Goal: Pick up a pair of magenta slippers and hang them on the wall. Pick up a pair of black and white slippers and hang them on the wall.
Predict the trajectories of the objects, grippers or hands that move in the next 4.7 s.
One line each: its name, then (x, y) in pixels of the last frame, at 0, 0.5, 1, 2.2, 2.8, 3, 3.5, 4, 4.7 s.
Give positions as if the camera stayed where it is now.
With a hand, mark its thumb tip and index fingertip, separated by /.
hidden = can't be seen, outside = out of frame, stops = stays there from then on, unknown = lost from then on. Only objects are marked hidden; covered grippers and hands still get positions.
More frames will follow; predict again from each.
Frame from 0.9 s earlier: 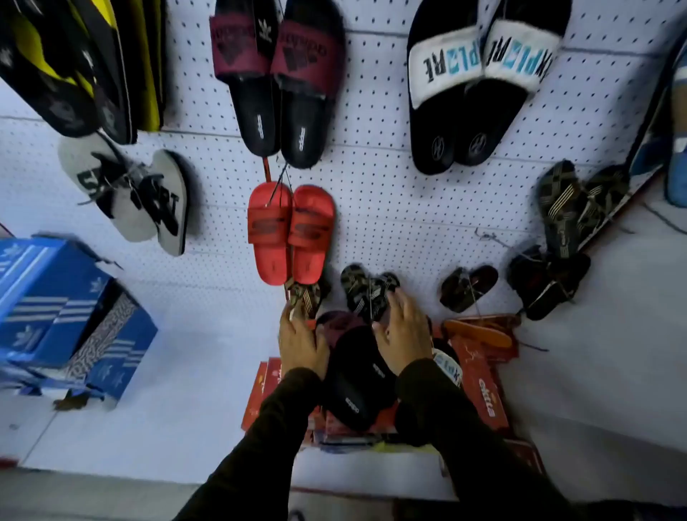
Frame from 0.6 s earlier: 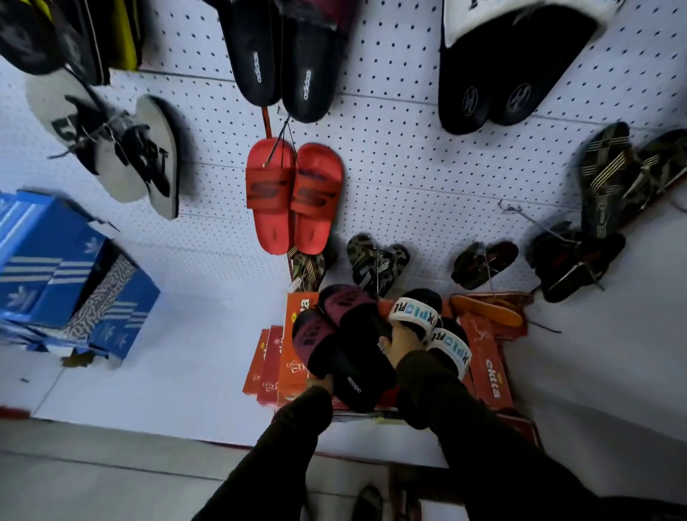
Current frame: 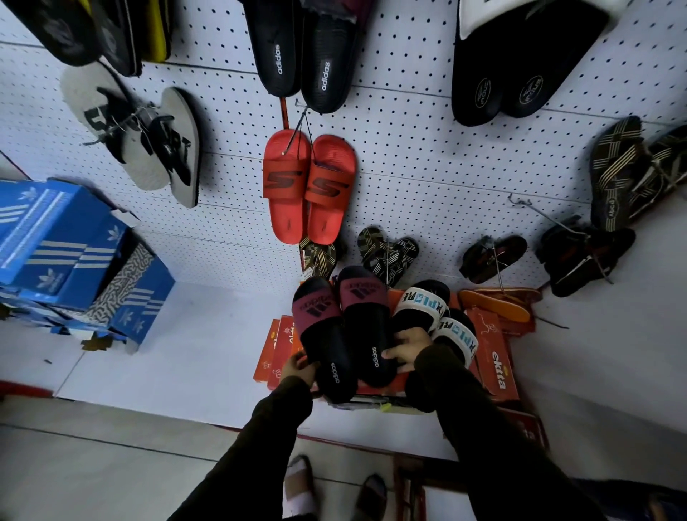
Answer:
pair of magenta and black Adidas slippers: (346, 331) (322, 233) (280, 43) outside stops
pair of black and white Explore slippers: (436, 333) (436, 333) (436, 333) (436, 333) (436, 338) (437, 338) (439, 341) (464, 278) (609, 62)
left hand: (320, 366)/(310, 355) (285, 279)/(274, 258) (219, 130)/(195, 99) (270, 150)/(258, 132) (383, 312)/(379, 304) (401, 342)/(386, 329) (403, 358)/(390, 356) (407, 314)/(393, 302) (458, 163)/(437, 139)
right hand: (383, 359)/(391, 340) (369, 282)/(383, 259) (355, 139)/(374, 102) (370, 161)/(375, 145) (449, 343)/(462, 334) (440, 382)/(457, 375) (445, 387)/(457, 376) (468, 334)/(479, 317) (592, 181)/(624, 148)

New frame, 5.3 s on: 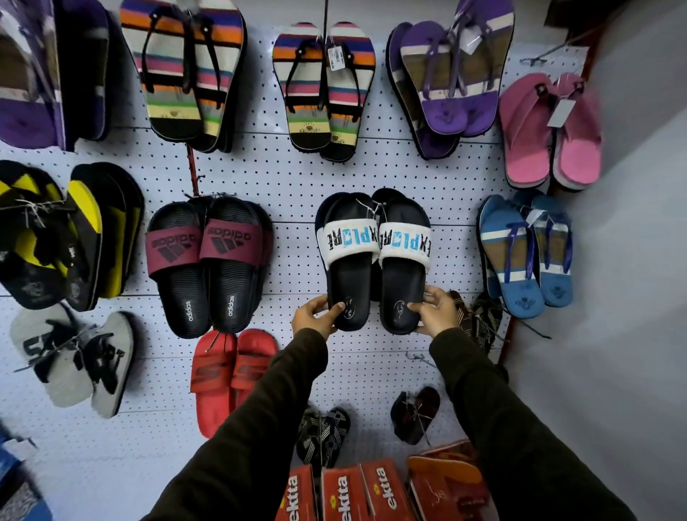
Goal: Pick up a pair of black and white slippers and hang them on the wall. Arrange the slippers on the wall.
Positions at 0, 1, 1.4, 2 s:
pair of black and white Explore slippers: (376, 261) (368, 249) (363, 251) (347, 249)
left hand: (342, 305)/(331, 301) (364, 260)/(350, 228) (282, 267)/(268, 233) (192, 277)/(179, 246)
right hand: (411, 307)/(417, 289) (388, 254)/(397, 231) (319, 258)/(329, 232) (213, 274)/(223, 244)

